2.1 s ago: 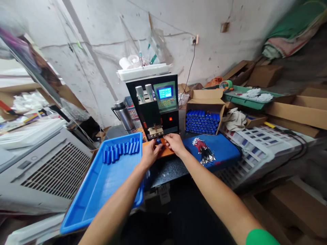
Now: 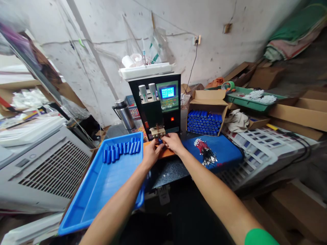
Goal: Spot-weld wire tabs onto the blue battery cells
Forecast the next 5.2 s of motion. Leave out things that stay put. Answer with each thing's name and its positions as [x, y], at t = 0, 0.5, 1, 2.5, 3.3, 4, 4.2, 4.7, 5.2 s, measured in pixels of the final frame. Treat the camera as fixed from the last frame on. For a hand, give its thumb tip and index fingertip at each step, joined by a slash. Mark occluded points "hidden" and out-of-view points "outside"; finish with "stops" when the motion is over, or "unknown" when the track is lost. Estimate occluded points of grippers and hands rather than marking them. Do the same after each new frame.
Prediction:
blue battery cell: [160, 142] [160, 142] [160, 141] [206, 112] hidden hidden hidden hidden hidden
red and black wire lead: hidden hidden hidden hidden [205, 138] [210, 129] [196, 133] [172, 142] [169, 145]
left hand: [164, 144]/[163, 142] [164, 143]/[163, 141] [164, 145]/[164, 143] [167, 145]/[168, 145] [169, 145]/[169, 145] [169, 145]/[169, 144] [169, 146]/[169, 144] [170, 149]/[170, 149] [167, 147]/[168, 149]

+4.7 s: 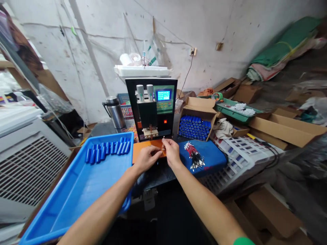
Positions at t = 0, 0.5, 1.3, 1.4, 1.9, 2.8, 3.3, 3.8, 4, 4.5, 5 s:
blue battery cell: hidden hidden hidden hidden hidden hidden hidden [130, 138] [134, 140] [140, 140] [138, 143]
blue battery cell: hidden hidden hidden hidden hidden hidden hidden [128, 138] [133, 139] [139, 140] [137, 143]
blue battery cell: hidden hidden hidden hidden hidden hidden hidden [125, 138] [130, 140] [137, 140] [134, 143]
red and black wire lead: [163, 145] [161, 148] [162, 149] [161, 149] [156, 149] [158, 149] stops
left hand: [161, 151]/[162, 152] [159, 149]/[159, 152] [157, 149]/[157, 150] [158, 150]/[158, 152] [157, 149]/[156, 153] [128, 150]/[118, 148] [122, 151]/[120, 149] [138, 137]/[135, 139] [143, 138]/[139, 141] [146, 139]/[141, 138] [143, 144]/[133, 138]
right hand: [163, 138]/[163, 143] [160, 144]/[161, 147] [161, 144]/[162, 148] [160, 145]/[161, 148] [157, 147]/[158, 148] [160, 146]/[159, 151] stops

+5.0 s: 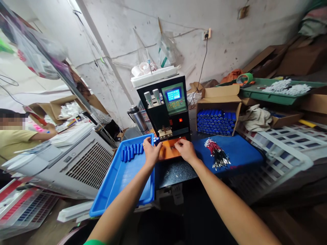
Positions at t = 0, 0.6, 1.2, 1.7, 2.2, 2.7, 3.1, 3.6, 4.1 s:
blue battery cell: [157, 142] [160, 145] [168, 141] [168, 142] [168, 141] [168, 141] [168, 141] [168, 142] [170, 144]
red and black wire lead: [175, 144] [175, 144] [174, 140] [171, 139] [171, 139] [171, 139] [171, 139] [172, 142] [175, 143]
left hand: [161, 142]/[152, 137] [163, 147]/[160, 148] [171, 144]/[171, 143] [171, 144]/[171, 141] [170, 144]/[171, 140] [171, 143]/[170, 140] [171, 144]/[171, 141] [171, 145]/[170, 144] [167, 149]/[168, 153]
right hand: [176, 143]/[177, 147] [176, 143]/[176, 146] [175, 137]/[175, 140] [171, 136]/[171, 139] [170, 137]/[170, 139] [170, 137]/[170, 139] [171, 137]/[171, 140] [171, 143]/[174, 147] [173, 140]/[176, 144]

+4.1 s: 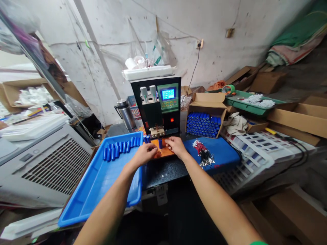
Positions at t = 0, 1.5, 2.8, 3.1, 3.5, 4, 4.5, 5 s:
left hand: [158, 149]/[158, 153] [162, 152]/[165, 144] [161, 145]/[162, 142] [161, 144]/[162, 142] [161, 144]/[162, 140] [161, 144]/[162, 140] [161, 144]/[162, 142] [161, 146]/[161, 144]
right hand: [165, 140]/[167, 145] [166, 141]/[168, 143] [162, 136]/[163, 141] [161, 137]/[162, 141] [160, 137]/[162, 141] [160, 137]/[162, 141] [160, 137]/[161, 141] [164, 142]/[164, 144]

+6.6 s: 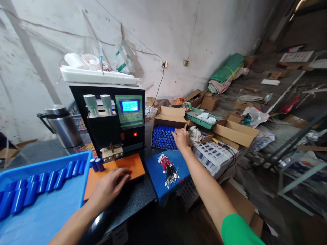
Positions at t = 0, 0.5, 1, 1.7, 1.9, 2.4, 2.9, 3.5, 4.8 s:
blue battery cell: [100, 165] [100, 165] [100, 165] [100, 165] [100, 165] [100, 165] [100, 165] [100, 165] [101, 173]
red and black wire lead: hidden hidden hidden [166, 157] [164, 155] [164, 148] [143, 163] [133, 170] [127, 177]
left hand: [128, 175]/[129, 173] [129, 175]/[130, 173] [130, 176]/[131, 174] [130, 176]/[131, 174] [129, 176]/[130, 174] [129, 177]/[131, 175] [128, 177]/[131, 174] [132, 180]/[133, 180] [97, 175]/[98, 162]
right hand: [173, 133]/[174, 130] [175, 131]/[175, 127] [179, 131]/[175, 126] [167, 153]/[165, 156] [164, 152]/[165, 156] [163, 142]/[163, 145] [144, 153]/[144, 155] [134, 159]/[133, 163] [126, 172]/[129, 174]

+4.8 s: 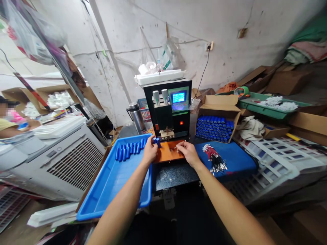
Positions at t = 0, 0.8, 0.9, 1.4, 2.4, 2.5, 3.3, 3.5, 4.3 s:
blue battery cell: [158, 143] [169, 144] [169, 143] [169, 142] [169, 142] [170, 142] [169, 142] [169, 143] [171, 145]
red and black wire lead: [176, 148] [177, 147] [177, 146] [173, 141] [173, 140] [173, 141] [173, 142] [173, 142] [177, 144]
left hand: [157, 144]/[156, 135] [172, 146]/[172, 144] [172, 146]/[172, 144] [172, 145]/[172, 140] [173, 145]/[173, 139] [173, 145]/[172, 139] [172, 146]/[173, 142] [172, 146]/[173, 143] [168, 151]/[169, 154]
right hand: [176, 145]/[177, 147] [177, 143]/[178, 145] [177, 141]/[177, 143] [172, 139]/[172, 141] [171, 139]/[171, 142] [171, 139]/[171, 142] [173, 142]/[173, 145] [173, 142]/[175, 147] [176, 139]/[179, 144]

